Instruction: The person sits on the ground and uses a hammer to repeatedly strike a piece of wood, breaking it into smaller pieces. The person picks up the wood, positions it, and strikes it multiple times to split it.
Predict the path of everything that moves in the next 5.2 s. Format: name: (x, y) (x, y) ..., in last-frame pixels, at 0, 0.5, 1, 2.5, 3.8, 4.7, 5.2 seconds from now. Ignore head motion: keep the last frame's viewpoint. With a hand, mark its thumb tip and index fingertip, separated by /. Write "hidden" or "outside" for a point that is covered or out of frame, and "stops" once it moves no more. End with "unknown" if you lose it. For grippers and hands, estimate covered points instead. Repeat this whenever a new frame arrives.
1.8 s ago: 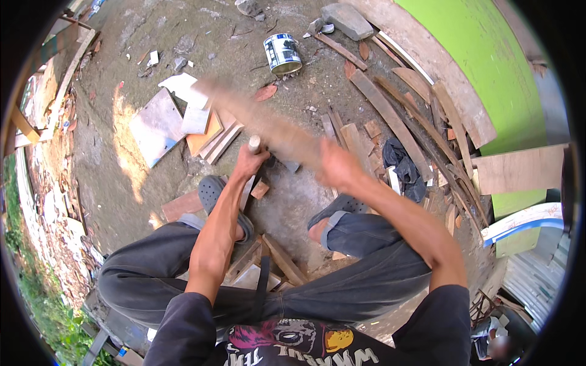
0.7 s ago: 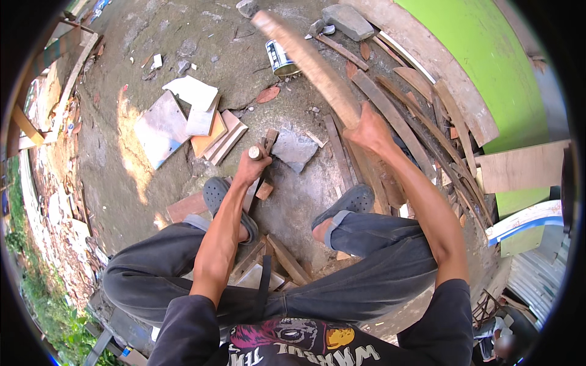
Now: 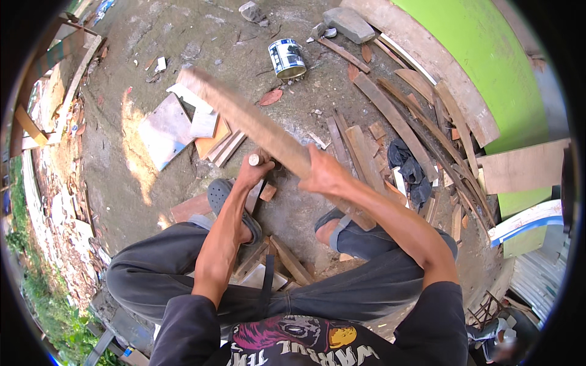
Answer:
long light wooden plank: (279, 145) (300, 116) (325, 107) (271, 165) (329, 152) stops
claw hammer with wooden handle: (255, 163) (255, 166) (257, 169) (251, 178) (258, 175) (264, 152) (265, 155)
left hand: (273, 164)/(266, 163) (272, 167)/(264, 166) (274, 173)/(267, 171) (275, 174)/(270, 170) (276, 163)/(272, 170) (281, 146)/(271, 157) (281, 146)/(272, 158)
right hand: (308, 176)/(314, 143) (327, 157)/(330, 123) (326, 151)/(331, 124) (300, 194)/(306, 163) (336, 178)/(350, 161) (272, 192)/(287, 179) (267, 185)/(272, 174)

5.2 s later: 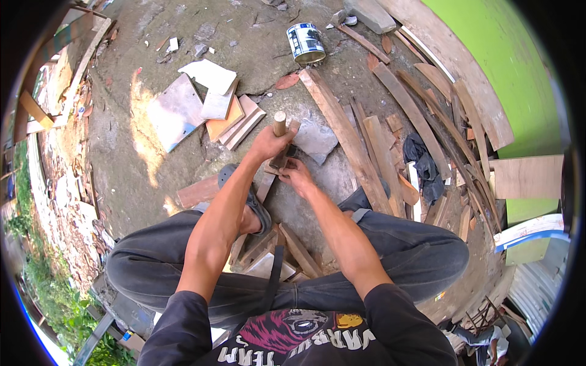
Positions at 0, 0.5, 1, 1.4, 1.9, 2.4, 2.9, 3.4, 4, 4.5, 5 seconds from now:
long light wooden plank: (349, 139) (349, 139) (346, 130) (331, 115) (305, 117) (327, 128) (343, 124) (355, 125) (309, 144) (305, 149) (288, 176)
claw hammer with wooden handle: (279, 139) (287, 133) (287, 132) (289, 131) (287, 136) (286, 137) (291, 138) (289, 139) (274, 150) (269, 155) (235, 171)
left hand: (296, 131)/(286, 142) (301, 128)/(291, 141) (299, 133)/(294, 135) (301, 135)/(297, 135) (300, 138)/(296, 140) (299, 142)/(294, 143) (303, 143)/(298, 143) (301, 145)/(296, 147) (297, 150)/(292, 151) (292, 153)/(286, 155) (255, 169)/(254, 168)
right hand: (279, 170)/(285, 159) (293, 167)/(304, 152) (357, 177)/(375, 163) (368, 166)/(381, 145) (353, 163)/(367, 145) (348, 166)/(355, 144) (357, 147)/(359, 134) (355, 160)/(360, 141) (339, 186)/(344, 158) (332, 197)/(340, 170) (321, 208)/(328, 179)

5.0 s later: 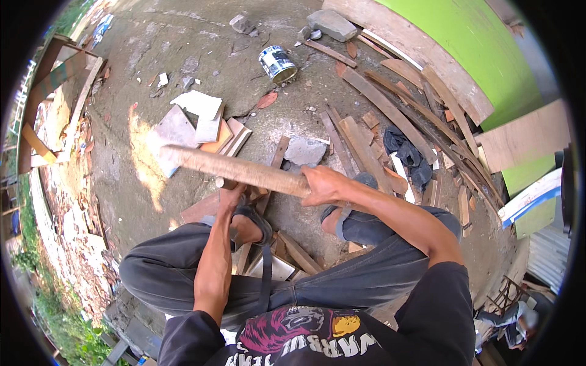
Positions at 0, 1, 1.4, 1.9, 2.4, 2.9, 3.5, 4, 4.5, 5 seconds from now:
long light wooden plank: (270, 178) (337, 129) (327, 134) (322, 141) stops
claw hammer with wooden handle: (227, 186) (203, 178) (211, 167) (222, 174) (226, 197) (223, 201) (313, 198) (333, 184) (336, 179) (343, 182)
dark narrow wooden plank: (263, 199) (263, 199) (263, 199) (263, 199) (263, 199) (263, 199) (263, 199) (264, 194) (251, 190) (247, 168)
left hand: (245, 182)/(243, 182) (178, 169)/(183, 181) (187, 158)/(192, 172) (203, 161)/(207, 178) (216, 178)/(213, 194) (226, 185)/(225, 195) (323, 195)/(320, 187) (276, 200)/(259, 192) (250, 191)/(243, 189) (238, 167)/(240, 168)
right hand: (305, 203)/(309, 178) (358, 154)/(366, 135) (331, 143)/(336, 131) (291, 180)/(292, 168) (281, 167)/(282, 163) (297, 169)/(301, 163) (303, 204)/(328, 198) (338, 190)/(342, 185) (338, 185)/(343, 181) (348, 190)/(356, 188)

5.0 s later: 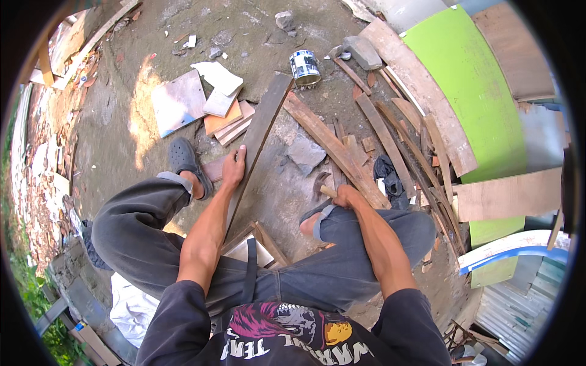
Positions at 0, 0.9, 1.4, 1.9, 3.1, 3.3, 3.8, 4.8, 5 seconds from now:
claw hammer with wooden handle: (331, 193) (323, 196) (335, 159) (326, 152) (305, 162) (303, 158) (301, 157) (338, 140) (362, 146)
dark narrow wooden plank: (252, 151) (250, 102) (249, 111) (286, 132) (278, 143) (276, 137) (268, 139) (311, 127) (341, 122)
left hand: (244, 147)/(242, 150) (233, 108)/(260, 117) (244, 121)/(267, 140) (287, 149)/(302, 151) (271, 108)/(253, 95) (269, 105)/(252, 88) (255, 93)/(242, 83) (274, 113)/(282, 105) (297, 138)/(304, 127)
right hand: (334, 202)/(341, 202) (313, 204)/(324, 202) (308, 151)/(318, 151) (280, 162)/(305, 132) (271, 167)/(305, 154) (273, 160)/(305, 150) (284, 154)/(304, 152) (318, 127)/(323, 129) (363, 114)/(357, 115)

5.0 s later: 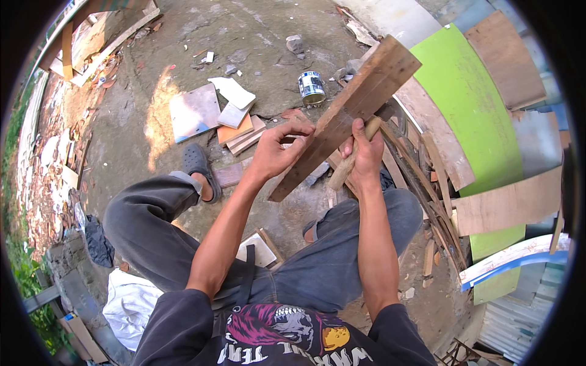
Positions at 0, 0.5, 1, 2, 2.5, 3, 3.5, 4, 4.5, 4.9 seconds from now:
claw hammer with wooden handle: (359, 146) (368, 152) (365, 154) (363, 149) (337, 184) (335, 215) (321, 210) (298, 192) (297, 180) (301, 166)
dark narrow wooden plank: (341, 124) (356, 122) (345, 133) (322, 114) (266, 155) (276, 197) (281, 187) (276, 181) stops
left hand: (304, 139)/(310, 131) (327, 144)/(323, 136) (320, 143)/(319, 147) (318, 155)/(304, 138) (278, 158)/(257, 151) (283, 198)/(269, 193) (282, 187)/(271, 183) (276, 166)/(256, 157) stops
right hand: (359, 117)/(355, 120) (375, 123)/(368, 126) (371, 122)/(364, 127) (355, 128)/(355, 135) (323, 176)/(328, 180) (322, 213)/(326, 205) (320, 211)/(315, 205) (301, 171)/(293, 189) (282, 185)/(296, 182) (292, 152)/(295, 165)

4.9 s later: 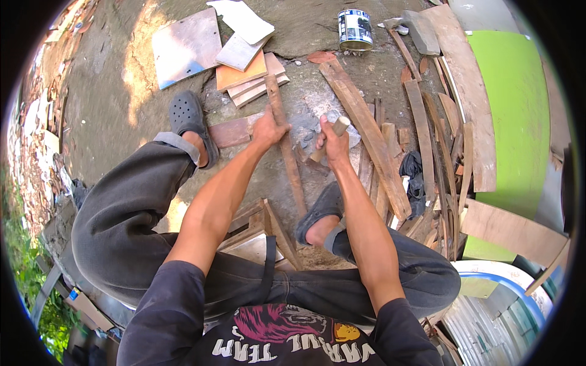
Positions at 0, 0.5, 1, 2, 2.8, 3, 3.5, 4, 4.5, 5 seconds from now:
claw hammer with wooden handle: (328, 140) (318, 131) (317, 133) (320, 137) (326, 120) (355, 127) (325, 156) (327, 164) (331, 150) (317, 147)
left hand: (291, 128)/(268, 106) (291, 129)/(268, 105) (291, 130)/(267, 109) (288, 120)/(258, 97) (286, 118)/(256, 95) (289, 118)/(259, 96) (289, 157)/(292, 149) (283, 137)/(284, 118) (288, 117)/(274, 92) (290, 118)/(263, 99)
right hand: (319, 118)/(319, 134) (306, 107)/(311, 125) (313, 104)/(313, 120) (316, 112)/(318, 126) (344, 99)/(343, 113) (363, 107)/(365, 116) (319, 152)/(319, 157) (326, 162)/(327, 161) (327, 140)/(326, 148) (307, 154)/(316, 152)

